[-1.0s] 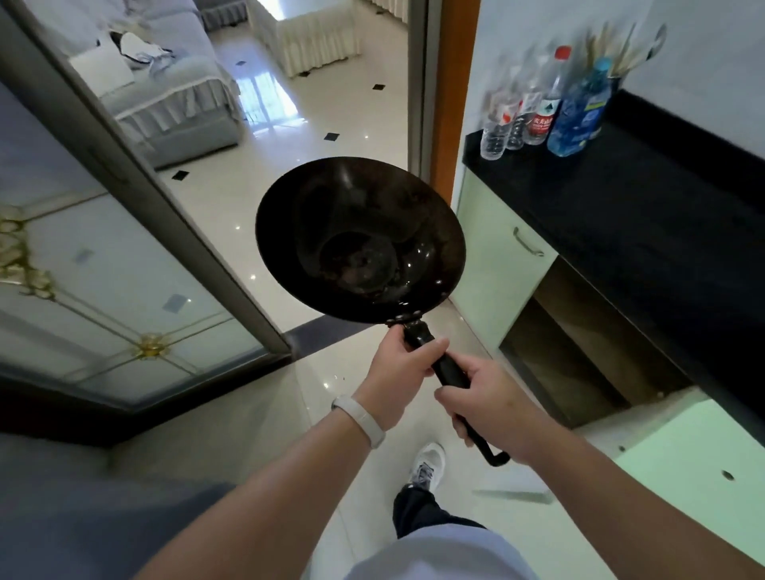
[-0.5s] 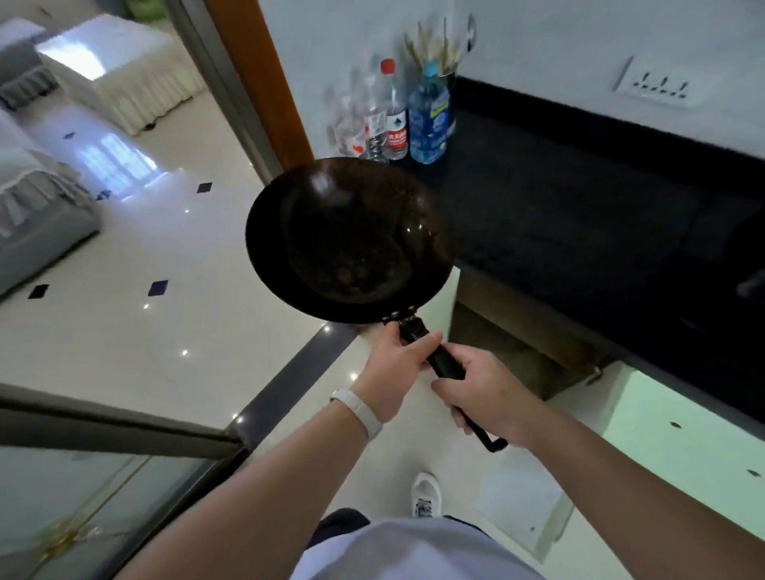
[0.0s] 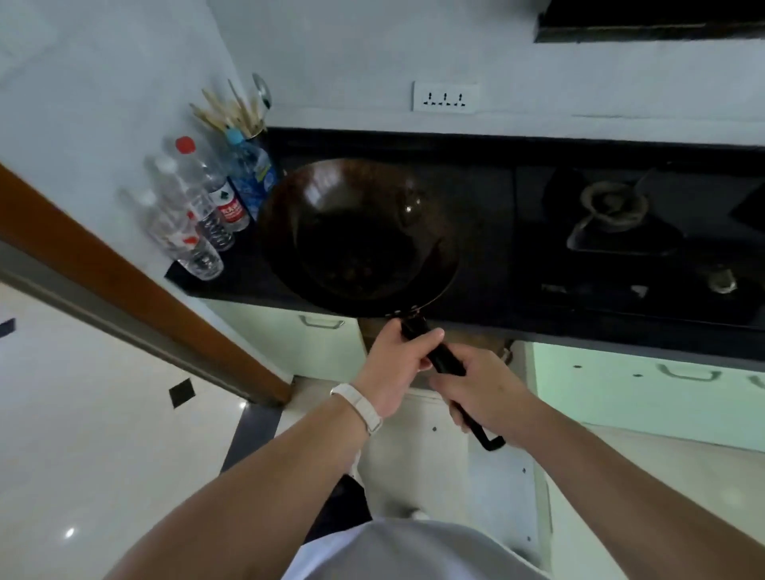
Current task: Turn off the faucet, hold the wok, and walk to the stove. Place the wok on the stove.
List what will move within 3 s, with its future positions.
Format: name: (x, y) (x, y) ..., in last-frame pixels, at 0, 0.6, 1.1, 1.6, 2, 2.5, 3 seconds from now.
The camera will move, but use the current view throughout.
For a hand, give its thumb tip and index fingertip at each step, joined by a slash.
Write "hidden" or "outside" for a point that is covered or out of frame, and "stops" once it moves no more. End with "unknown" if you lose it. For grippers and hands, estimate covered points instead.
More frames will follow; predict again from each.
dark wok with black handle: (359, 240) (399, 166) (427, 162) (446, 164) (446, 164) (443, 157) (448, 169)
left hand: (443, 332)/(430, 332) (425, 262)/(424, 260) (439, 243)/(439, 245) (444, 242)/(447, 242) (429, 235)/(433, 233) (398, 237)/(405, 234) (341, 220)/(346, 211)
right hand: (431, 378)/(419, 371) (396, 287)/(386, 276) (414, 265)/(410, 254) (421, 258)/(424, 250) (402, 240)/(411, 244) (393, 239)/(409, 228) (365, 225)/(376, 208)

